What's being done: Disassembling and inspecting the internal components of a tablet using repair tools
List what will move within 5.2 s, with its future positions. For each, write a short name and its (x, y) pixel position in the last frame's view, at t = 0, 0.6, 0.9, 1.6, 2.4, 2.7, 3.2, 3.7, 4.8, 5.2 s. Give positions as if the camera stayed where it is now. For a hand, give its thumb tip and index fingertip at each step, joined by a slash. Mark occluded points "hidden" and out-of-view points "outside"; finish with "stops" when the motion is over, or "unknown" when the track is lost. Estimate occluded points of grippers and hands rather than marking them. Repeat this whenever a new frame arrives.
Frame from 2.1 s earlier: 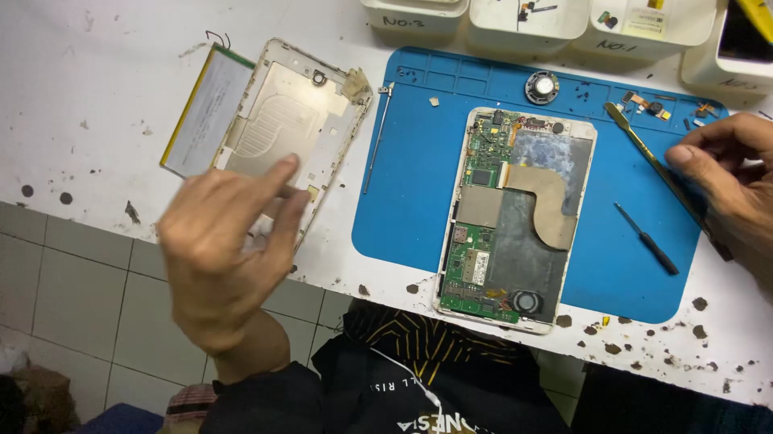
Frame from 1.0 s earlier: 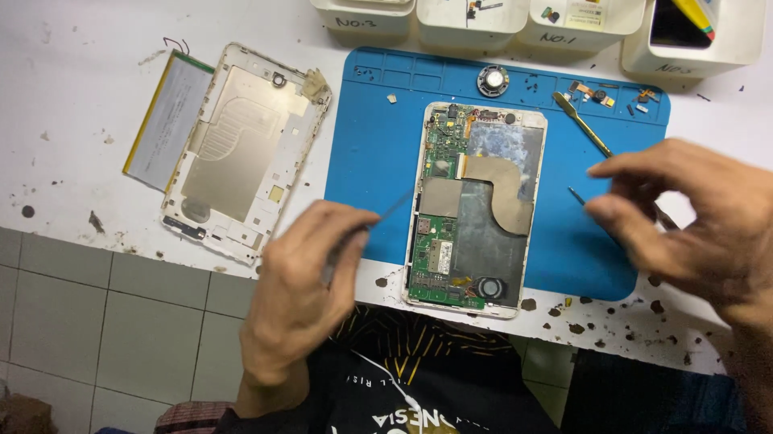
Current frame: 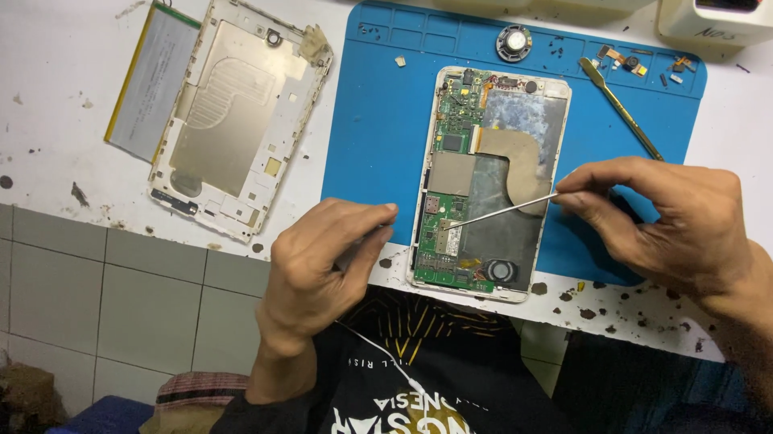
opened tablet with green circuit board: (489, 184) (489, 184) (489, 184) (489, 184) (489, 184) (485, 195) (466, 188) (453, 201) (448, 179) (446, 179)
thin silver metal rod (antenna): (512, 209) (504, 241) (514, 234) (563, 226) (530, 384) (517, 410) (569, 381) (586, 330) (565, 271) (561, 267)
left hand: (391, 227)/(393, 211) (464, 268)/(465, 252) (468, 259)/(467, 249) (387, 200)/(405, 184) (399, 170)/(500, 137) (410, 209)/(567, 228) (423, 208)/(544, 222) (418, 263)/(528, 183) (411, 238)/(416, 234) (409, 238)/(416, 236)
right hand: (562, 200)/(568, 185) (554, 228)/(555, 216) (555, 233)/(557, 208) (615, 230)/(628, 208) (587, 384)/(593, 379) (577, 400)/(577, 391) (622, 387)/(635, 378) (641, 343)/(663, 353) (618, 280)/(628, 281) (615, 277)/(621, 279)

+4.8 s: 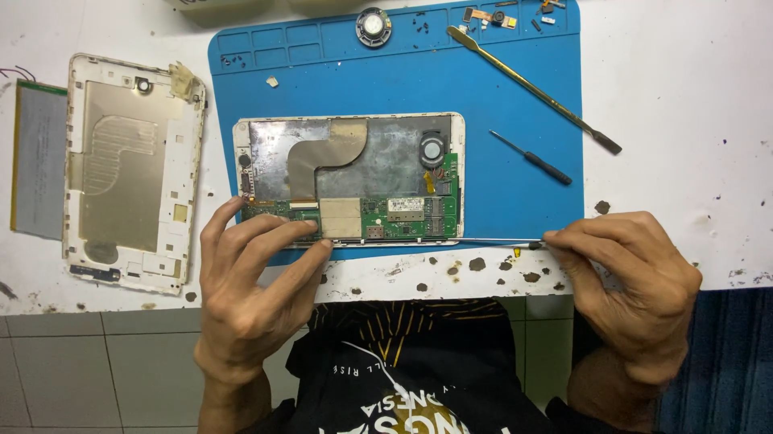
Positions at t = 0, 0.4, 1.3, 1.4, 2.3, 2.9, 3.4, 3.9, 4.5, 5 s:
thin silver metal rod (antenna): (487, 241) (482, 238) (487, 240) (486, 240) (470, 240) (470, 241) (467, 241) (456, 240) (447, 239) (471, 240)
left hand: (325, 248)/(326, 244) (326, 248)/(328, 246) (323, 257)/(327, 245) (321, 258)/(328, 246) (325, 255)/(325, 247) (331, 259)/(329, 245) (314, 252)/(303, 238) (314, 247)/(307, 238) (313, 249)/(308, 238) (302, 242)/(293, 230)
right hand: (548, 235)/(554, 235) (544, 233)/(548, 234) (550, 236)/(553, 234) (552, 236)/(550, 234) (522, 244)/(529, 232) (524, 238)/(528, 232) (522, 242)/(525, 233) (514, 239)/(511, 230) (503, 245)/(503, 227) (525, 247)/(535, 229)

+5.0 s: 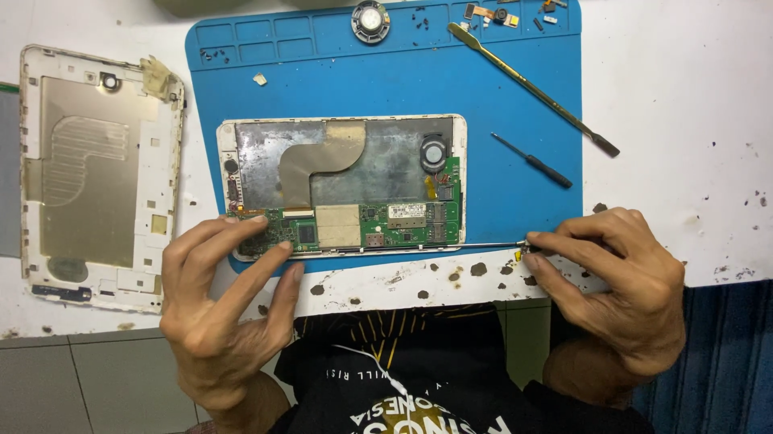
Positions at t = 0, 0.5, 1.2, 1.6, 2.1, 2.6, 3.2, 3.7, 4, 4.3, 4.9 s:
thin silver metal rod (antenna): (470, 246) (466, 243) (468, 239) (470, 236) (468, 237) (463, 237) (456, 239) stops
left hand: (297, 255)/(287, 243) (296, 257)/(279, 248) (304, 259)/(258, 225) (306, 256)/(259, 224) (307, 255)/(263, 224) (310, 256)/(264, 223) (309, 255)/(266, 224) (308, 256)/(266, 224) (308, 255)/(267, 225) (306, 257)/(264, 226) (261, 271)/(223, 256)
right hand: (524, 252)/(535, 235) (524, 236)/(536, 229) (525, 230)/(542, 218) (542, 220)/(548, 217) (535, 225)/(544, 221) (522, 227)/(533, 232) (517, 226)/(526, 236) (515, 229)/(526, 235) (515, 224)/(523, 236) (509, 228)/(518, 235) (507, 226)/(517, 229)

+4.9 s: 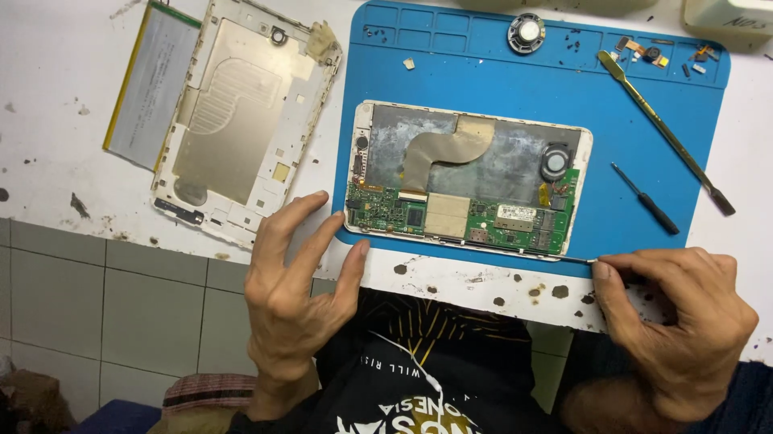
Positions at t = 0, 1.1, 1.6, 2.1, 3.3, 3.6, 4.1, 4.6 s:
thin silver metal rod (antenna): (537, 254) (527, 253) (525, 254) (524, 253) (515, 253) stops
right hand: (599, 257)/(610, 262) (596, 257)/(606, 266) (594, 256)/(603, 266) (589, 255)/(598, 264) (578, 257)/(587, 263) (579, 257)/(590, 265) (579, 264)/(590, 250) (579, 262)/(592, 260)

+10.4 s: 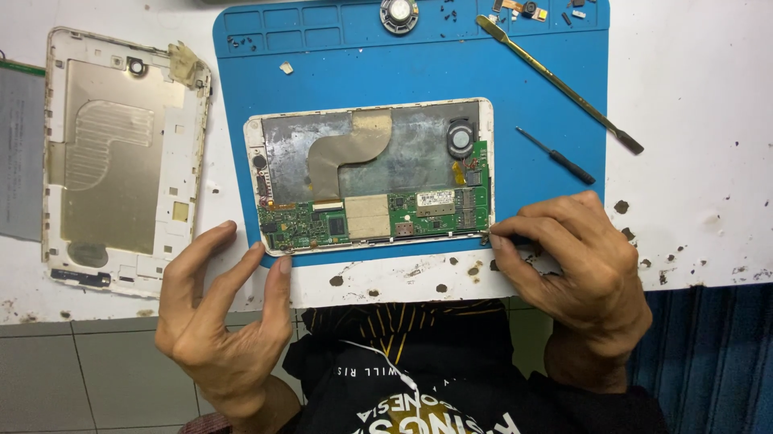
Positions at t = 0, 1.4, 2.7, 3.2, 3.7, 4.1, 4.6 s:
left hand: (282, 251)/(260, 246) (277, 250)/(261, 245) (276, 253)/(260, 245) (278, 251)/(262, 244) (278, 257)/(255, 246) (277, 259)/(255, 253) (244, 289)/(235, 303)
right hand: (491, 232)/(501, 227) (501, 236)/(501, 222) (488, 239)/(496, 229) (489, 251)/(490, 230) (490, 256)/(490, 233) (490, 255)/(491, 229) (530, 256)/(530, 259)

